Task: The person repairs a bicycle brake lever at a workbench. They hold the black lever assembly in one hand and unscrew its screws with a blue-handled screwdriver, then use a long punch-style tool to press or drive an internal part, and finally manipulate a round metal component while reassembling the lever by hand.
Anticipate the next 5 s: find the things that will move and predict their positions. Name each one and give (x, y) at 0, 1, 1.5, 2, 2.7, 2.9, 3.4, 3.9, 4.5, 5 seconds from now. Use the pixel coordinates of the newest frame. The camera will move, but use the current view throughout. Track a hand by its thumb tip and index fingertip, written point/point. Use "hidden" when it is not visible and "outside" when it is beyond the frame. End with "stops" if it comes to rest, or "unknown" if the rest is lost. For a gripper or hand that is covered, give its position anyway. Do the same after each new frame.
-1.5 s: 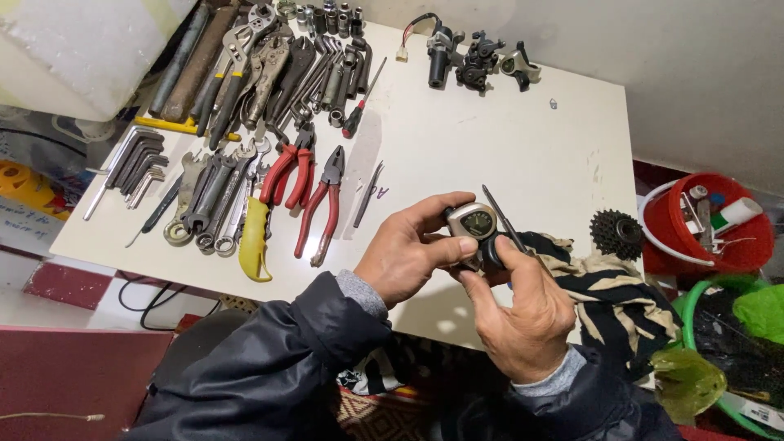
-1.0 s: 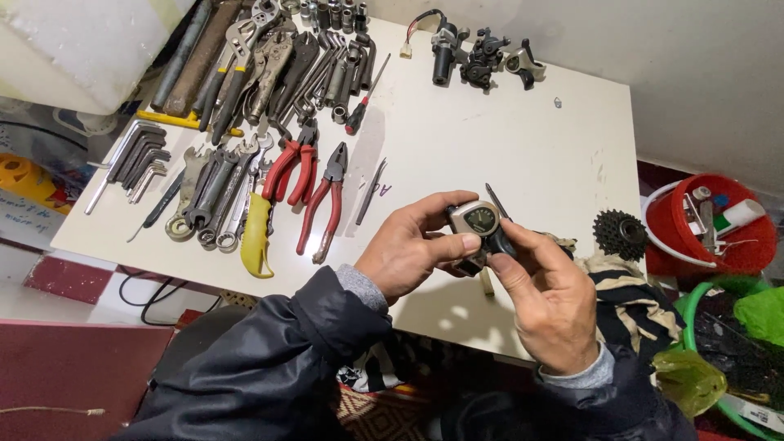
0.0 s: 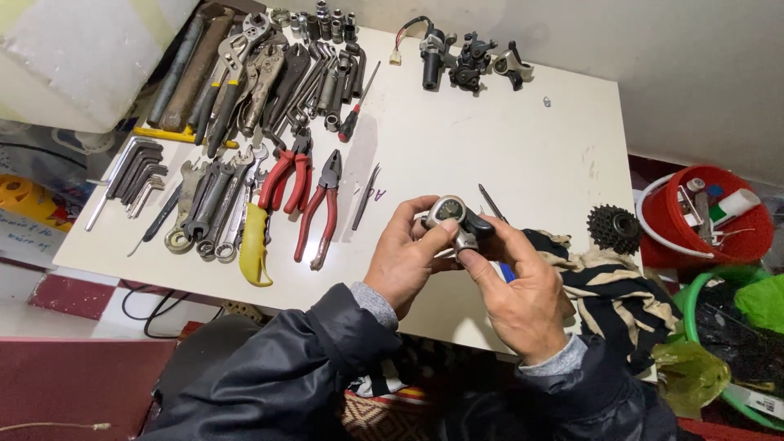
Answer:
black and silver bicycle lever assembly: (456, 224) (473, 244) (480, 257) (477, 256) (457, 238) (455, 237) (457, 232) (456, 231) (444, 239) (435, 246)
left hand: (449, 222)/(438, 202) (473, 246)/(463, 226) (483, 266)/(476, 242) (478, 264)/(472, 235) (456, 240)/(453, 216) (454, 239)/(451, 212) (455, 233)/(456, 203) (433, 205)/(458, 198) (436, 207)/(464, 229) (416, 211)/(454, 217)
right hand: (467, 254)/(479, 217) (521, 215)/(478, 216) (523, 220)/(489, 242) (515, 233)/(507, 218) (471, 272)/(482, 251) (468, 271)/(479, 253) (474, 270)/(482, 248) (462, 267)/(460, 259) (442, 273)/(445, 261) (503, 258)/(511, 233)

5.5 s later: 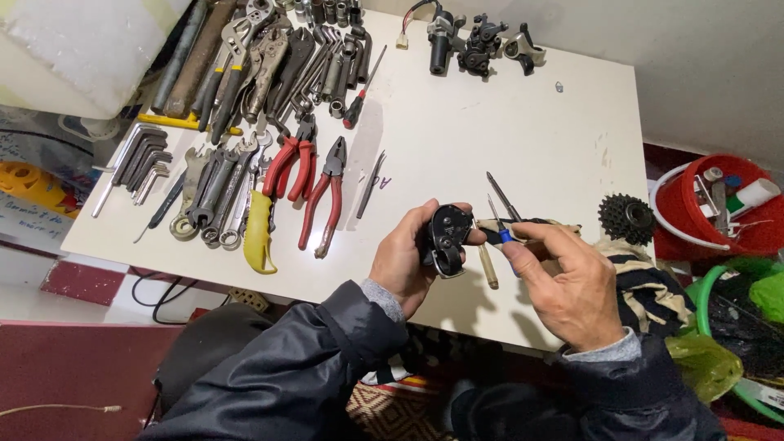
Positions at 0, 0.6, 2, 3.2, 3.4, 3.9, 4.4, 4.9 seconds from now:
black and silver bicycle lever assembly: (446, 239) (430, 242) (433, 251) (438, 250) stops
long wooden-handled screwdriver: (507, 205) (532, 237) (539, 328) (549, 331) stops
left hand: (430, 203)/(469, 207) (411, 207)/(440, 212) (430, 216)/(443, 210) (429, 219)/(442, 209) (430, 221)/(445, 210) stops
right hand: (507, 246)/(516, 230) (540, 276)/(558, 251) (590, 382)/(578, 348) (612, 372)/(580, 351) (615, 372)/(583, 353) stops

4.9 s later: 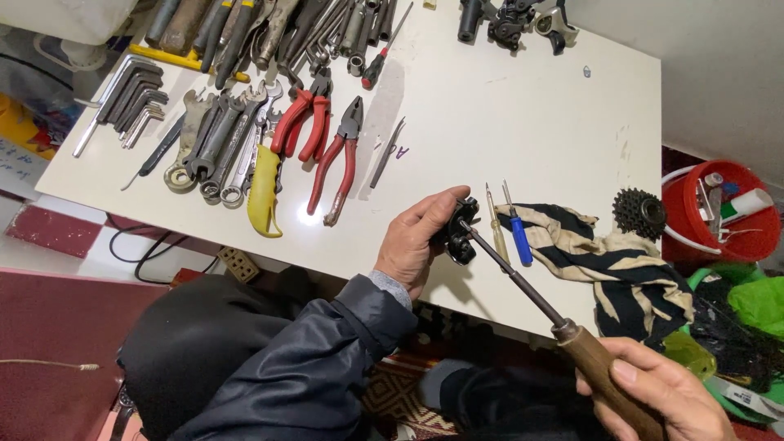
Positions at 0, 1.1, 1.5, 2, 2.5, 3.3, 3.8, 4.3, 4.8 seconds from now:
black and silver bicycle lever assembly: (459, 230) (458, 234) (458, 232) (454, 239) (448, 232) (441, 237) (433, 235) stops
long wooden-handled screwdriver: (559, 322) (561, 324) (561, 332) (567, 324) (577, 294) (576, 268) (560, 263) (553, 252) (553, 246)
left hand: (450, 199)/(466, 190) (458, 202)/(469, 190) (463, 205)/(473, 189) (461, 206)/(470, 200) (448, 199)/(457, 192) (440, 200)/(454, 199) (429, 197)/(443, 198) (422, 194)/(441, 198) (422, 190)/(442, 198)
right hand: (618, 362)/(581, 347) (621, 363)/(576, 360) (620, 369)/(576, 374) (590, 376)/(612, 323) (646, 334)/(648, 316) (661, 305)/(697, 248) (668, 285)/(669, 250) (651, 268)/(674, 215) (640, 255)/(666, 204)

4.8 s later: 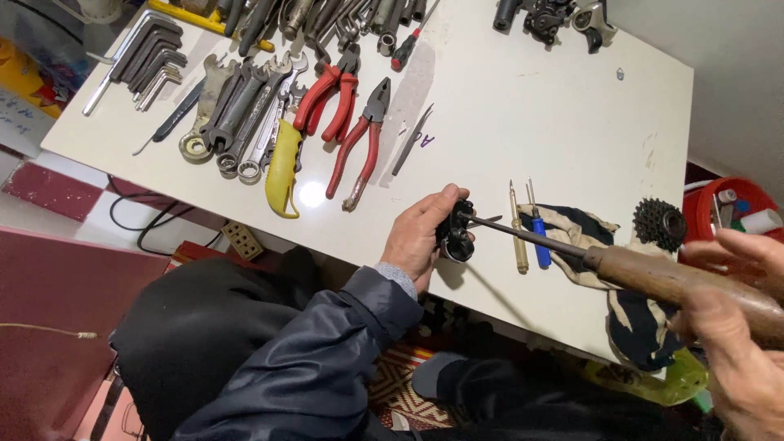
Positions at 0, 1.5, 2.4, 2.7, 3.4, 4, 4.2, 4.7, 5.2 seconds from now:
long wooden-handled screwdriver: (589, 256) (599, 246) (597, 255) (596, 256) (597, 256) (601, 256) (597, 264) (608, 254) (634, 250)
right hand: (689, 275)/(718, 225) (699, 301)/(763, 222) (709, 289)/(728, 231) (692, 300)/(740, 231) (709, 274)/(733, 225) (706, 296)/(741, 235) (696, 279)/(726, 226) (715, 288)/(747, 236) (738, 288)/(755, 248)

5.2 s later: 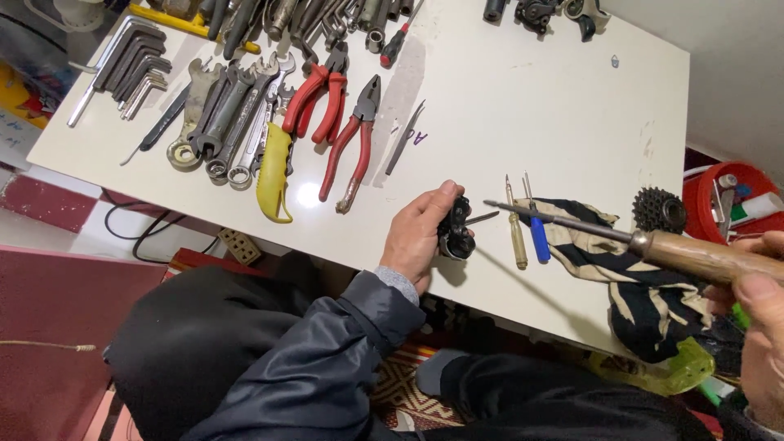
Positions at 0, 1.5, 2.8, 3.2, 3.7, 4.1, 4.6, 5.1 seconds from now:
black and silver bicycle lever assembly: (457, 228) (483, 243) (481, 243) (480, 245) (478, 248) (480, 252) (476, 244) (481, 250)
long wooden-handled screwdriver: (635, 241) (557, 206) stops
left hand: (450, 185)/(465, 191) (476, 219)/(478, 205) (487, 227)/(480, 207) (484, 225)/(479, 206) (480, 222)/(479, 205) (473, 216)/(480, 206) (474, 224)/(473, 206) (484, 227)/(484, 211)
right hand: (742, 277)/(758, 235) (497, 235)/(498, 226) (496, 238)/(495, 235) (494, 239)/(494, 235) (491, 243)/(499, 238) (485, 239)/(499, 232) (489, 238)/(487, 237) (488, 237)/(494, 240)

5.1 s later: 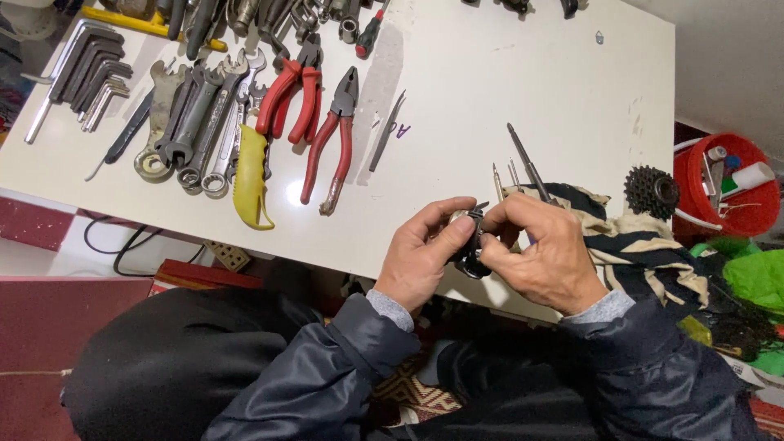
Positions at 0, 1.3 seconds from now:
right hand: (475, 230)/(481, 232) (444, 275)/(479, 222)

